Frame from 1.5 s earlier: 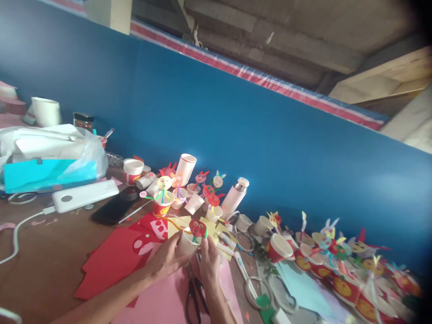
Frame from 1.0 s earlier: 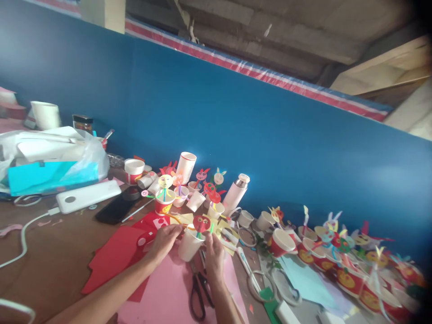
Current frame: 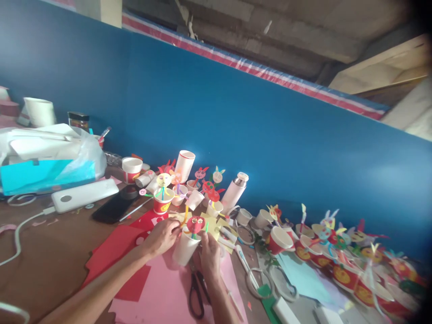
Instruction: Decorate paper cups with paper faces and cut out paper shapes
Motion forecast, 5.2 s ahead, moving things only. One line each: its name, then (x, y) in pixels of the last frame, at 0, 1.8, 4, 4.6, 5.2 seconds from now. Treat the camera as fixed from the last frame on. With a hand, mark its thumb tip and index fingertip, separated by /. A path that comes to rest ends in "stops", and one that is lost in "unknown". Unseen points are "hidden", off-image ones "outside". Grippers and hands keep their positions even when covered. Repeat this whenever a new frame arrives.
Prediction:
white paper cup with red face and straws: (186, 247) (174, 257) (186, 236) (182, 226) (180, 225)
left hand: (182, 227)/(178, 236) (183, 227)/(183, 232) (190, 238)/(191, 227) (185, 229)/(182, 217) (185, 229)/(182, 218)
right hand: (204, 231)/(196, 235) (194, 236)/(187, 238) unknown

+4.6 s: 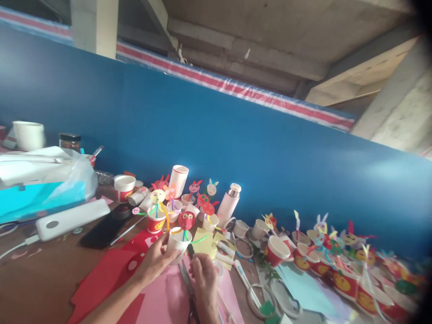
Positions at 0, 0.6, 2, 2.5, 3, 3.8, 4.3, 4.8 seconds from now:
left hand: (181, 248)/(178, 235) (181, 248)/(178, 235) (175, 242)/(171, 230) (174, 244)/(166, 232) (174, 248)/(169, 237) unknown
right hand: (196, 256)/(192, 260) (207, 266)/(204, 269) (233, 258)/(227, 260) (211, 273)/(217, 256) (218, 269)/(219, 250) (217, 285)/(213, 284) (222, 283)/(219, 285) (220, 288)/(221, 294)

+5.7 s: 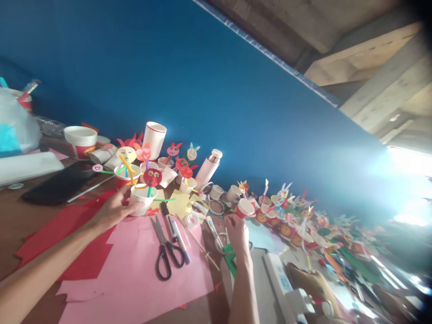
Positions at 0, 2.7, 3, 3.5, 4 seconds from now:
white paper cup with red face and straws: (142, 200) (129, 230) (123, 234) (119, 234) (120, 235)
black-handled scissors: (165, 246) (170, 212) (167, 212) (166, 210) (163, 210)
left hand: (142, 202)/(141, 187) (143, 200)/(146, 207) (143, 204)/(145, 207) (142, 203)/(143, 208) (139, 202)/(141, 208)
right hand: (226, 218)/(223, 221) (169, 217)/(161, 206) (169, 216)/(160, 208) (168, 217)/(160, 209) (168, 219)/(160, 211)

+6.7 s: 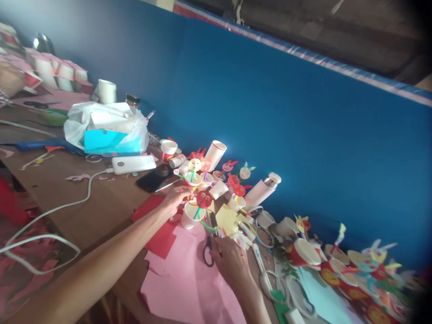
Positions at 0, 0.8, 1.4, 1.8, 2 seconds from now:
right hand: (215, 248)/(213, 243) (219, 223)/(218, 226) (222, 214)/(221, 215) (222, 210)/(221, 210) (221, 210)/(219, 209)

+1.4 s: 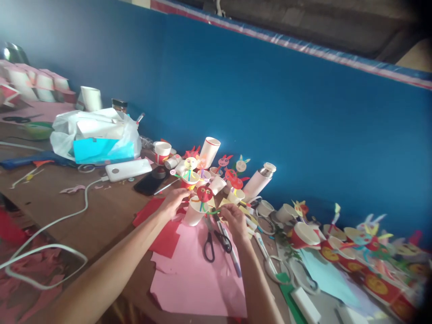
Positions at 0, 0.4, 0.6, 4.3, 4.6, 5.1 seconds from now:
black-handled scissors: (213, 234) (213, 234) (213, 234) (220, 229) stops
left hand: (193, 193)/(192, 194) (193, 193)/(193, 195) (193, 193)/(192, 195) (210, 211)/(210, 218) (210, 212)/(211, 218) unknown
right hand: (222, 208)/(222, 209) (221, 204)/(221, 205) (221, 204)/(219, 204) (220, 240)/(220, 232) stops

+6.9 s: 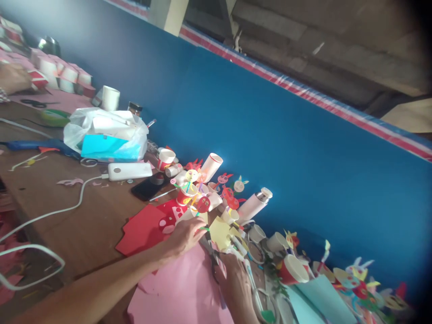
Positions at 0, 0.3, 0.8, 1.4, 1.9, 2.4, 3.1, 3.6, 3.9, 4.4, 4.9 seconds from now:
white paper cup with red face and straws: (192, 221) (193, 221) (200, 221) (210, 228) (206, 230) (205, 230) (202, 220) (198, 216) (198, 215) (195, 213) (193, 214)
black-handled scissors: (213, 252) (214, 252) (240, 266) (240, 266) (240, 266) (240, 266) (240, 266) (228, 261) (247, 260) (247, 263) (248, 257)
left hand: (205, 229)/(209, 228) (207, 225)/(209, 227) (210, 229)/(216, 224) (209, 221)/(213, 217) (207, 220)/(210, 221) (207, 220)/(211, 222) (205, 222)/(206, 214) (201, 216)/(198, 207) (201, 215)/(198, 206) (195, 218)/(195, 207) (185, 221)/(191, 209)
right hand: (221, 267)/(218, 253) (200, 245)/(203, 237) (200, 230)/(201, 226) (215, 237)/(215, 223) (211, 237)/(210, 224) (210, 238)/(208, 226) (216, 239)/(218, 229) (212, 255)/(213, 247) (240, 264)/(238, 256) (243, 269)/(243, 265) (238, 256)/(236, 253)

